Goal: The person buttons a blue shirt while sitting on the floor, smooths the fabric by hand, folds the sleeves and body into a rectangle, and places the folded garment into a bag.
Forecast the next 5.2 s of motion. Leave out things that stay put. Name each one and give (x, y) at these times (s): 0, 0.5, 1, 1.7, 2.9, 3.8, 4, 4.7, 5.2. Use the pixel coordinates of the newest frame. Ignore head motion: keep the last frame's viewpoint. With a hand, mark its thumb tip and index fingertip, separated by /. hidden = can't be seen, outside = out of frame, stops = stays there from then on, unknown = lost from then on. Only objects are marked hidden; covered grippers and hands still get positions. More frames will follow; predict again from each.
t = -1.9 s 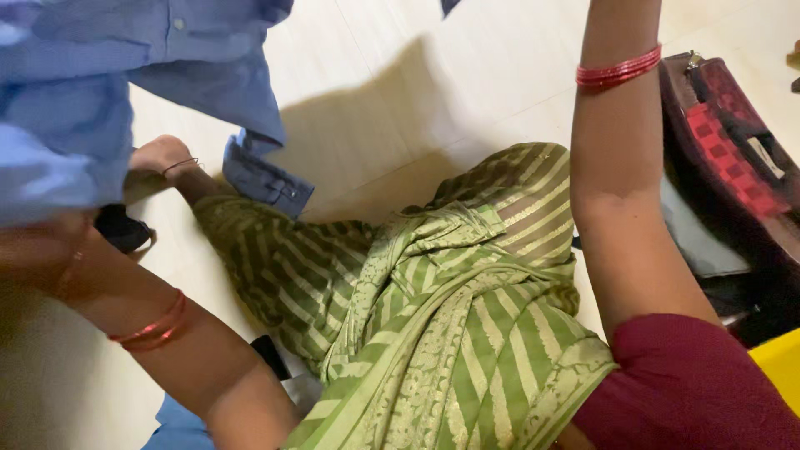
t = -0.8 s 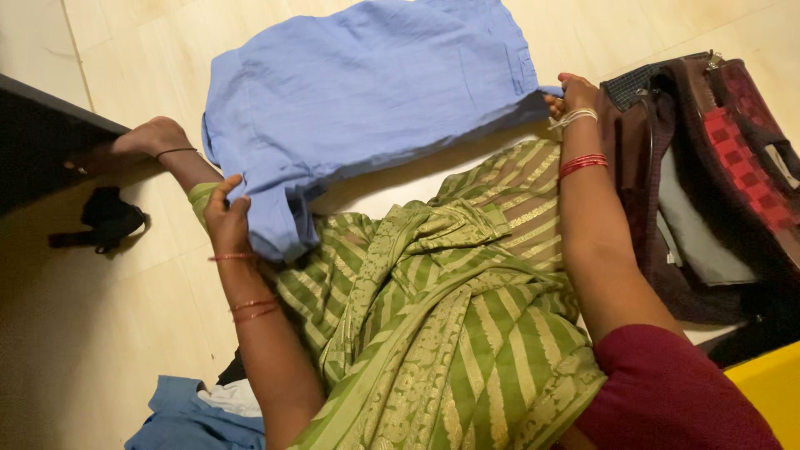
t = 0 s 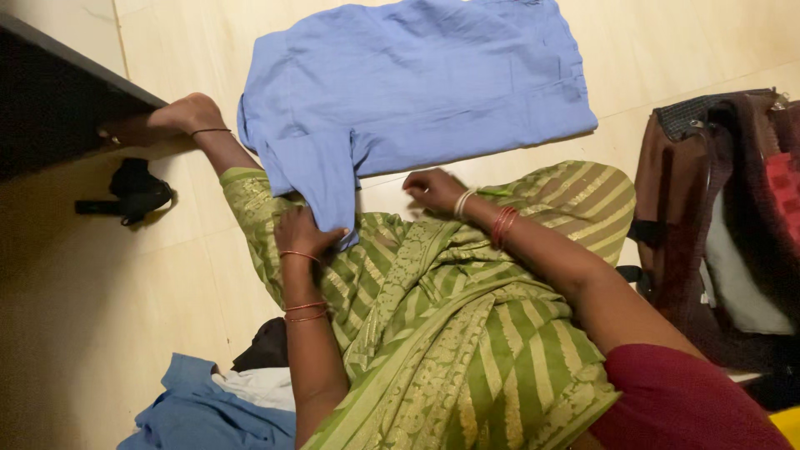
light blue button-up shirt: (412, 87) (415, 82) (407, 84) (397, 85) (409, 82) (411, 87) (417, 89) (441, 99) (447, 97)
left hand: (340, 225)/(315, 218) (307, 168)/(313, 163) (333, 189)/(313, 172) (332, 190)/(305, 175) (297, 186)/(278, 181) (333, 213)/(330, 221) (321, 204)/(317, 207) (48, 3)/(25, 3) (299, 120)/(253, 86)
right hand: (411, 192)/(410, 187) (362, 203)/(361, 188) (510, 98)/(506, 98) (555, 83)/(572, 76) (481, 168)/(493, 132) (392, 178)/(384, 169) (399, 175)/(399, 172) (412, 190)/(408, 182) (412, 192)/(408, 180)

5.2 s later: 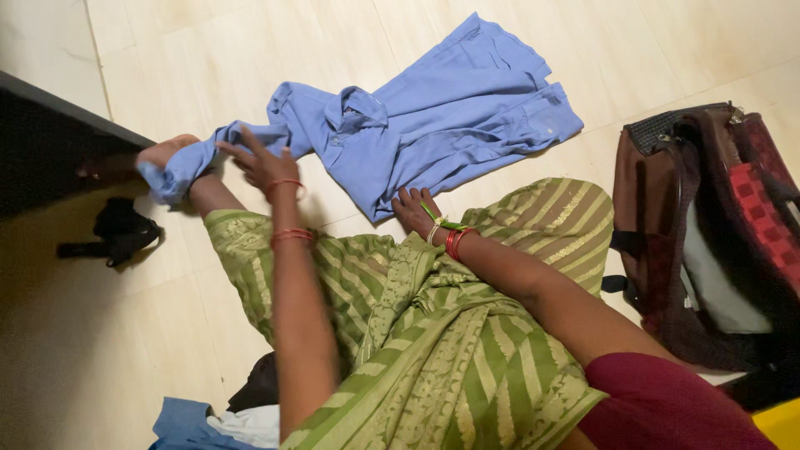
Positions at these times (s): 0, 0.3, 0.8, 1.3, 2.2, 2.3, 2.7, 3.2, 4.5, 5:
light blue button-up shirt: (431, 122) (423, 122) (414, 135) (442, 141) (451, 131) (450, 133) (430, 147) (420, 152) (413, 152) (428, 160)
left hand: (288, 151)/(241, 123) (411, 193)/(406, 176) (325, 209)/(286, 219) (396, 215)/(384, 192) (351, 186)/(342, 181) (339, 182)/(334, 181) (304, 214)/(281, 211) (379, 226)/(358, 208) (190, 97)/(189, 89) (329, 172)/(305, 153)
right hand: (403, 215)/(398, 204) (413, 209)/(410, 202) (473, 161)/(484, 130) (506, 166)/(527, 135) (468, 174)/(464, 146) (456, 179)/(451, 154) (443, 188)/(441, 166) (465, 152)/(475, 133) outside (494, 43)/(513, 28)

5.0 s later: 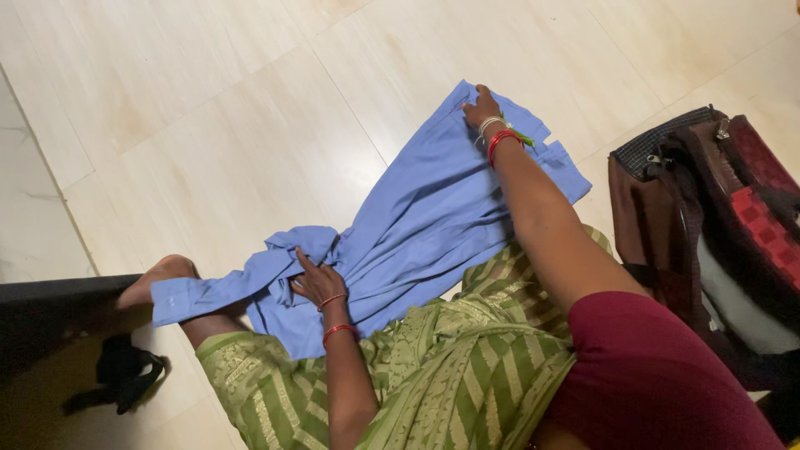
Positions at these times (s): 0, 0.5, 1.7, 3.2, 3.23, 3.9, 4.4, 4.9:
light blue button-up shirt: (419, 222) (413, 231) (396, 252) (420, 297) stops
left hand: (321, 265)/(293, 251) (291, 265)/(268, 257) (328, 342)/(308, 327) (213, 313)/(176, 308) (213, 315)/(174, 309) (206, 334)/(180, 311) (203, 338)/(179, 311) (210, 330)/(188, 302)
right hand: (461, 104)/(477, 86) (466, 90)/(472, 92) (566, 237)/(565, 220) (542, 271)/(527, 262) (543, 272)/(528, 263) (539, 270)/(530, 257) (598, 374)/(708, 345) (661, 386)/(776, 366)

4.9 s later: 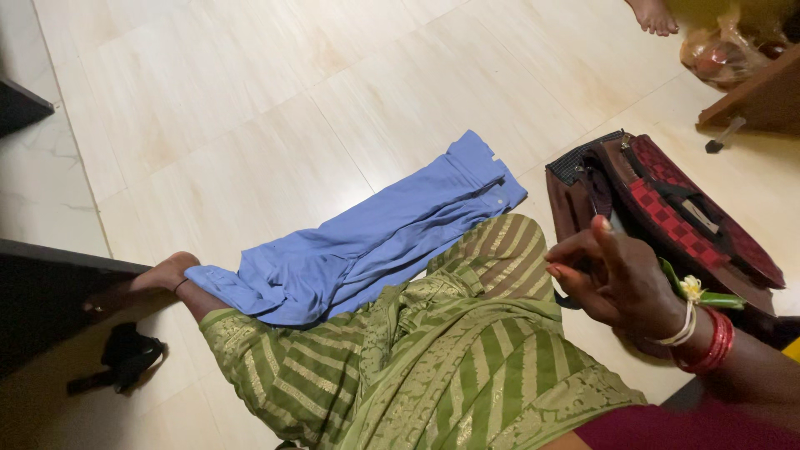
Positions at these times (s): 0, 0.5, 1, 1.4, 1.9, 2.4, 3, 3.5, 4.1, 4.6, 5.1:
light blue button-up shirt: (378, 235) (378, 235) (378, 235) (378, 235) (406, 233) (358, 267) (338, 248) (349, 239) (332, 251) (346, 243) (361, 226)
left hand: (183, 311)/(162, 285) (185, 301)/(162, 277) (238, 287)/(231, 280) (344, 308)/(330, 300) (284, 257)/(267, 254) (237, 305)/(218, 313) (387, 242)/(365, 212) (397, 282)/(390, 271) (330, 304)/(319, 296) (302, 257)/(295, 253) (316, 266)/(307, 258)
right hand: (554, 275)/(597, 211) (589, 267)/(683, 214) (557, 269)/(675, 236) (456, 296)/(440, 264) (456, 280)/(442, 264) (429, 301)/(419, 293) (435, 230)/(423, 232) (415, 227)/(409, 201) (370, 190)/(337, 171) (371, 140)/(356, 142) (488, 144)/(473, 140)

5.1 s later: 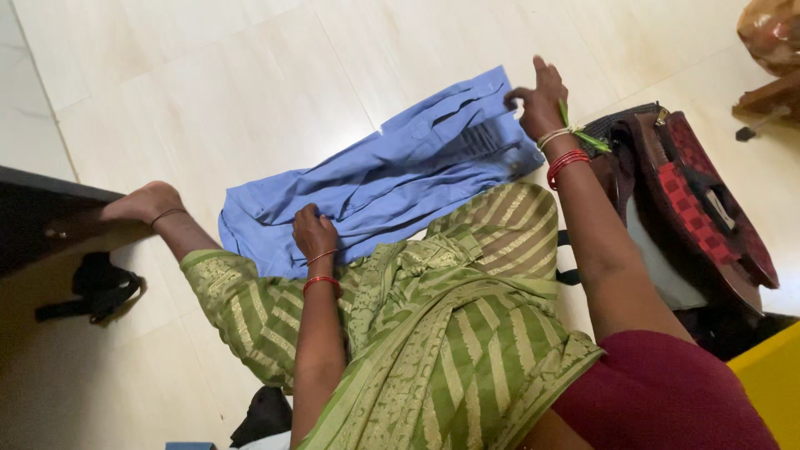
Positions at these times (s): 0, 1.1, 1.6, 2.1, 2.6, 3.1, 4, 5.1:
light blue button-up shirt: (381, 181) (378, 183) (373, 186) (370, 181) (367, 191) (393, 178) (358, 198) (373, 143)
left hand: (323, 217)/(314, 207) (327, 235)/(323, 232) (329, 242)/(320, 231) (344, 257)/(322, 225) (345, 262)/(327, 226) (380, 239)/(357, 210) (277, 294)/(248, 284) (269, 275)/(254, 275)
right hand: (523, 108)/(508, 101) (475, 153)/(474, 129) (482, 159)/(485, 144) (464, 143)/(517, 117) (469, 156)/(496, 131) (513, 129)/(528, 122) (344, 262)/(327, 231) (413, 167)/(409, 151)

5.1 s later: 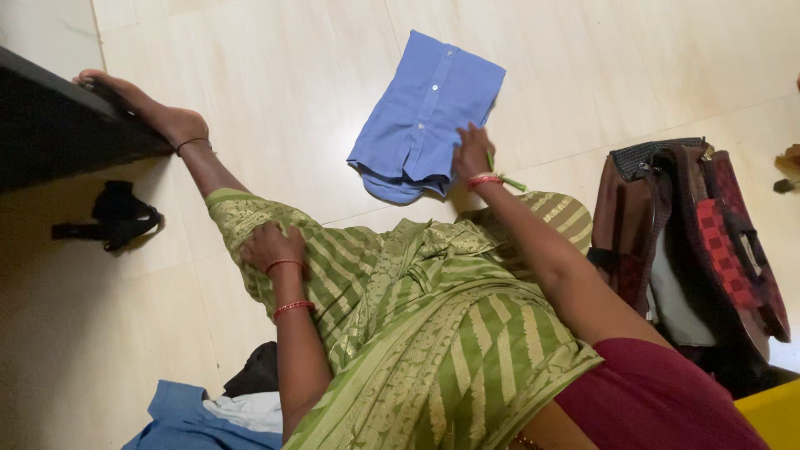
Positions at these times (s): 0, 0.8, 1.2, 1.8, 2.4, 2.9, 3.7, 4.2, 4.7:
light blue button-up shirt: (425, 119) (433, 118) (432, 119) (424, 132) (419, 130) (418, 125) (421, 139) (417, 141) (412, 158)
left hand: (298, 226)/(283, 224) (398, 219)/(385, 201) (378, 179)/(365, 154) (402, 215)/(394, 201) (393, 187)/(384, 197) (363, 197)/(356, 195) (379, 197)/(395, 166) (398, 219)/(388, 178) (376, 219)/(377, 196)
right hand: (457, 152)/(456, 134) (453, 201)/(447, 184) (460, 210)/(453, 184) (463, 202)/(463, 174) (471, 188)/(465, 179) (478, 188)/(473, 177) (460, 190)/(450, 165) (456, 193)/(450, 167) (464, 202)/(454, 180)

